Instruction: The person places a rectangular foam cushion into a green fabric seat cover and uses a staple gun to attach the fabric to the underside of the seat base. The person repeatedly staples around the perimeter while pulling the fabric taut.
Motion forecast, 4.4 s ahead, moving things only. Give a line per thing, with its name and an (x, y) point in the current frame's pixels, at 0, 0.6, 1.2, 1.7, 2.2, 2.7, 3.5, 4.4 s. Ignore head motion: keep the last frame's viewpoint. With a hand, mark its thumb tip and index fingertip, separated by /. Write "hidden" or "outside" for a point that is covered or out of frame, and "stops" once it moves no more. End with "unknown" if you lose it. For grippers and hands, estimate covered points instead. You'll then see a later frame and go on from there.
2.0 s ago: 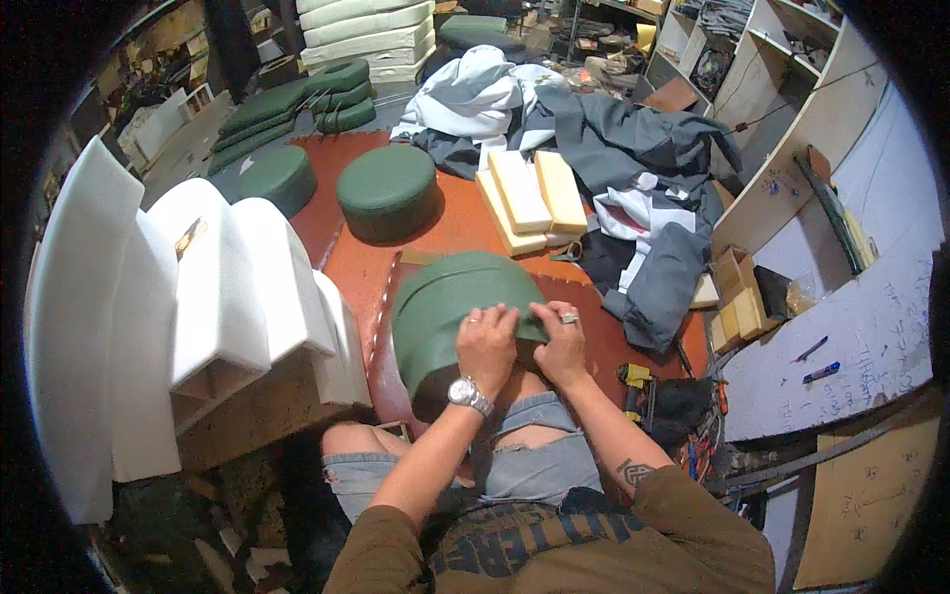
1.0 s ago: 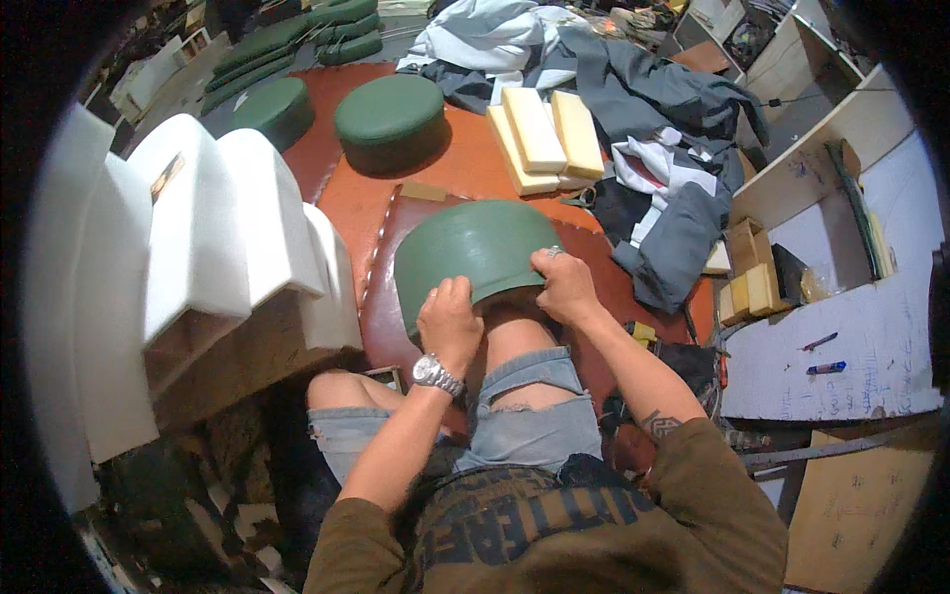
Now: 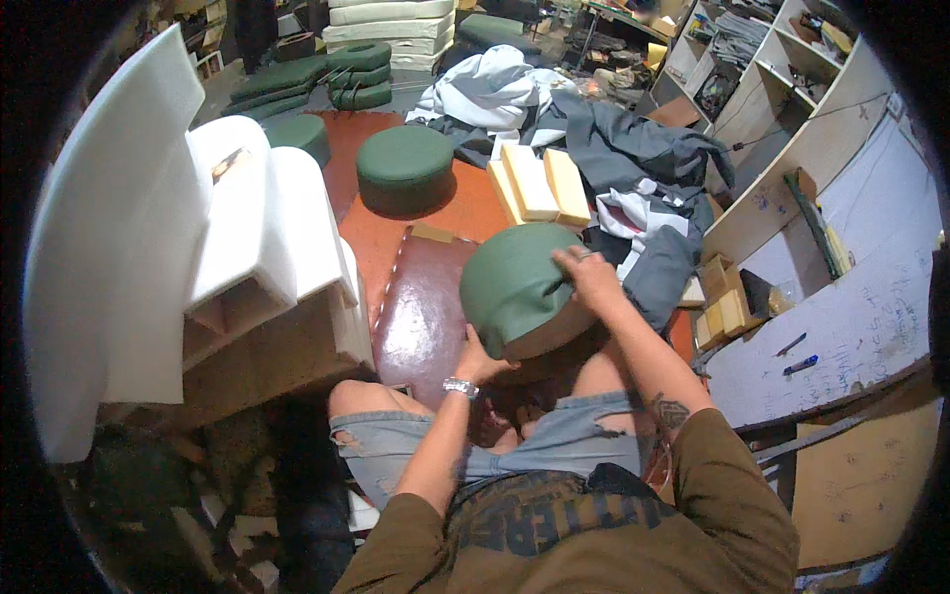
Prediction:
round cushion with green cover and plywood base: (525, 291) (447, 273) (463, 305) (478, 319) (484, 287) (473, 278) (509, 298) (442, 304)
left hand: (514, 360)/(465, 324) (418, 340)/(401, 299) (458, 384)/(463, 349) (454, 386)/(455, 370) (460, 337)/(451, 316) (435, 325)/(434, 314) (440, 317)/(429, 287) (431, 346)/(434, 329)
right hand: (579, 284)/(557, 254) (538, 298)/(513, 271) (524, 349)/(510, 318) (519, 372)/(504, 358) (497, 334)/(503, 312) (489, 319)/(492, 307) (553, 351)/(559, 346) (481, 342)/(471, 330)

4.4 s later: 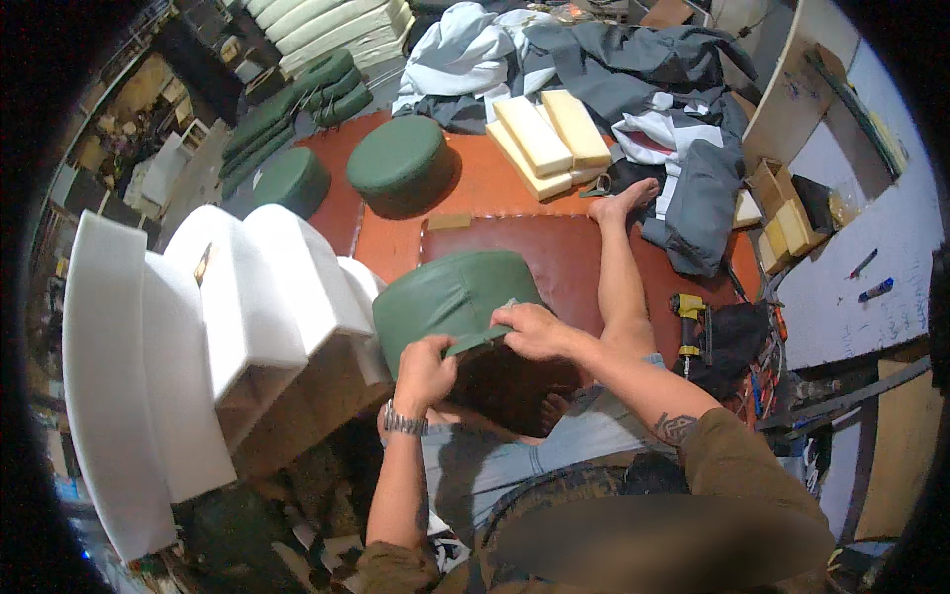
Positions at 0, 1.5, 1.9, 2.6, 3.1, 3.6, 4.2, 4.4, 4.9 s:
round cushion with green cover and plywood base: (456, 309) (518, 283) (487, 292) (474, 286) (497, 339) (491, 326) (484, 330) (482, 335) (468, 298)
left hand: (453, 357)/(453, 338) (433, 344)/(433, 318) (503, 349)/(507, 325) (483, 346)/(471, 326) (503, 419)/(505, 403) (505, 386)/(489, 378) (475, 406)/(467, 404) (471, 416)/(464, 415) (414, 358)/(402, 360)
right hand: (508, 335)/(496, 325) (591, 336)/(600, 330) (544, 333)/(535, 293) (542, 319)/(521, 284) (563, 391)/(556, 380) (550, 366)/(546, 344) (525, 377)/(526, 374) (576, 362)/(560, 344) (521, 330)/(522, 313)

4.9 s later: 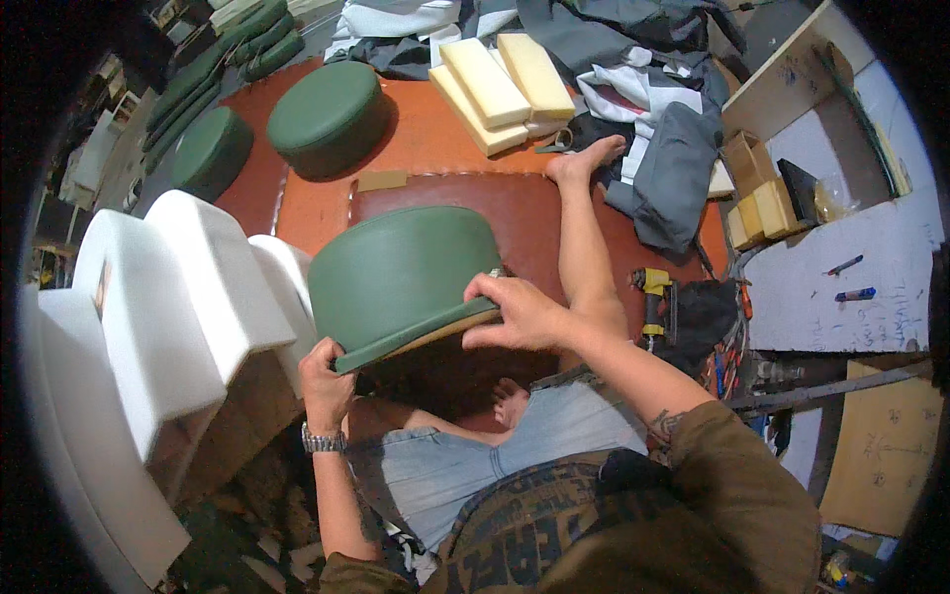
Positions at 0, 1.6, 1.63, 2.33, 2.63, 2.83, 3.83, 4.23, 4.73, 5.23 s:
round cushion with green cover and plywood base: (405, 284) (470, 321) (468, 312) (467, 329) (477, 325) (463, 292) (477, 265) (462, 283) (462, 308) (451, 289)
left hand: (347, 359)/(333, 364) (349, 323)/(370, 316) (350, 320)/(371, 314) (376, 329)/(387, 335) (372, 315)/(383, 314) (335, 293)/(351, 283) (343, 336)/(347, 328) (405, 257)/(375, 238) (377, 301)/(366, 298) (385, 230)/(372, 221)
right hand: (470, 324)/(471, 302) (574, 263)/(549, 269) (572, 259)/(548, 266) (547, 279)/(540, 294) (554, 274)/(543, 276) (557, 250)/(543, 248) (631, 259)/(640, 249) (461, 324)/(457, 274) (504, 377)/(466, 311) (485, 364)/(449, 289)

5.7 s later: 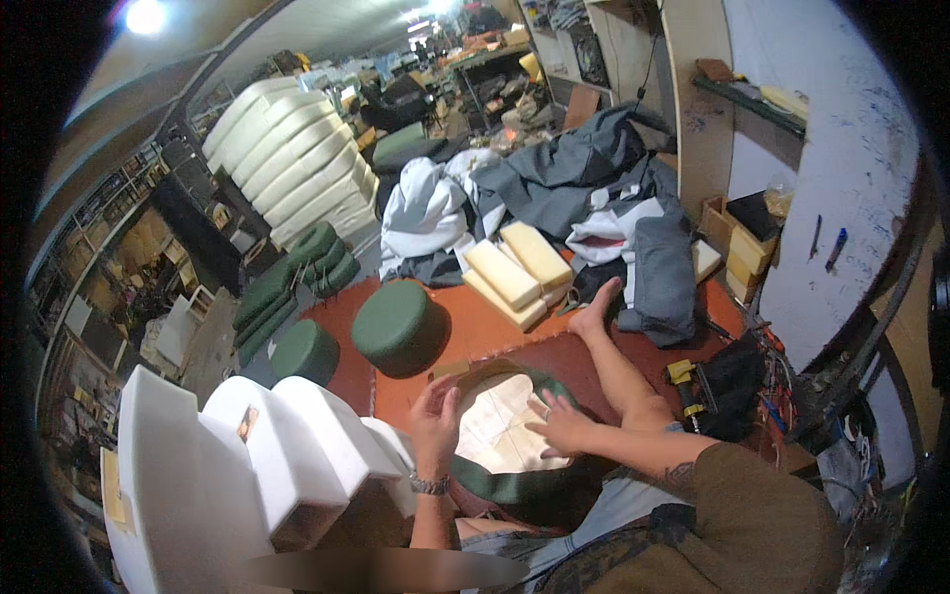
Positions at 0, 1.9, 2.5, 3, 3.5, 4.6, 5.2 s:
left hand: (453, 394)/(451, 381) (578, 308)/(616, 294) (575, 309)/(614, 295) unknown

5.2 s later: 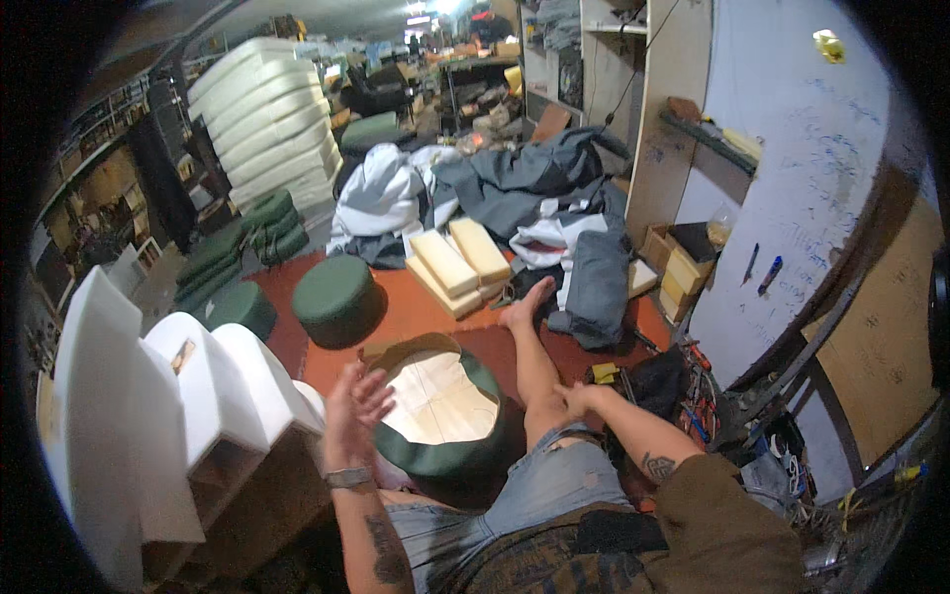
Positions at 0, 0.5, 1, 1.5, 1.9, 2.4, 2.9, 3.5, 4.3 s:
round cushion with green cover and plywood base: (433, 411) (433, 409) (449, 428) (446, 397) (442, 401) (441, 398) (447, 401) (433, 395) (417, 383)
yellow and black pneumatic staple gun: (607, 377) (607, 377) (607, 377) (607, 377) (608, 386) (612, 389) (518, 407) (552, 405) (585, 411)
left hand: (347, 367)/(361, 361) (513, 425)/(494, 432) (413, 439)/(375, 428) (430, 377)/(411, 373) (503, 437)/(484, 438) (492, 427)/(476, 426) (496, 421)/(481, 422) (437, 416)/(412, 403) (338, 374)/(331, 369)
right hand: (551, 432)/(557, 382) (544, 442)/(564, 406) (541, 442)/(559, 408) (542, 442)/(561, 407) (599, 409)/(623, 386) (602, 395)/(608, 384) (527, 425)/(528, 416) (550, 407)/(549, 407) (591, 405)/(580, 406)

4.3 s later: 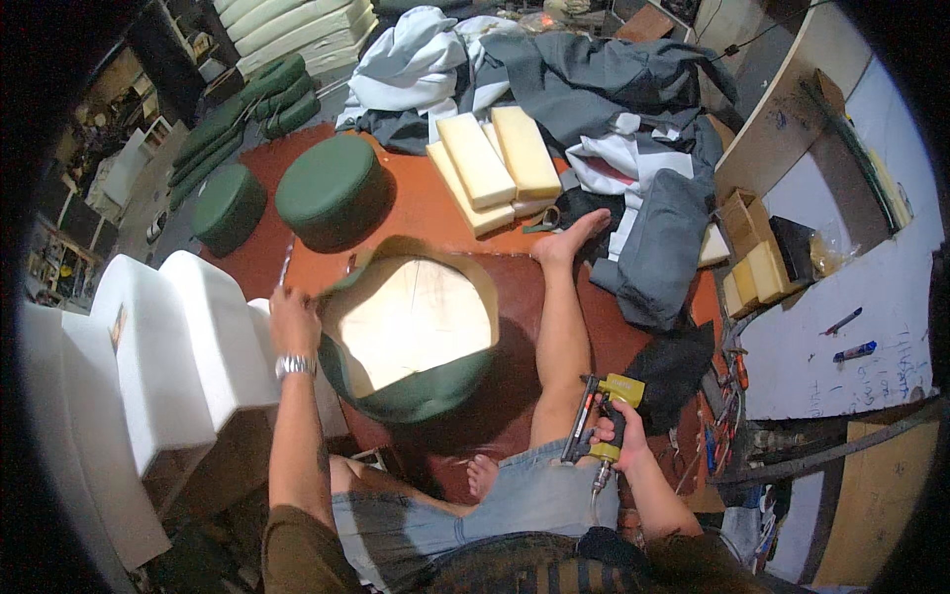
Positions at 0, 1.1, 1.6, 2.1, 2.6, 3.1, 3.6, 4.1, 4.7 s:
round cushion with green cover and plywood base: (408, 330) (397, 337) (440, 362) (399, 369) (394, 370) (396, 368) (403, 367) (401, 363) (400, 374)
yellow and black pneumatic staple gun: (606, 416) (604, 412) (604, 409) (600, 410) (603, 409) (583, 397) (486, 414) (643, 402) (619, 511)
left hand: (312, 306)/(304, 299) (469, 363)/(469, 397) (461, 451)/(463, 449) (379, 433)/(357, 433) (461, 410)/(447, 414) (452, 409)/(440, 402) (457, 405)/(437, 382) (450, 403)/(430, 381) (427, 409)/(415, 411)
right hand: (614, 401)/(601, 398) (614, 394)/(598, 393) (612, 389)/(599, 391) (607, 390)/(595, 393) (611, 390)/(597, 391) (576, 390)/(573, 391) (495, 434)/(502, 419) (628, 421)/(637, 423) (625, 448)/(632, 446)

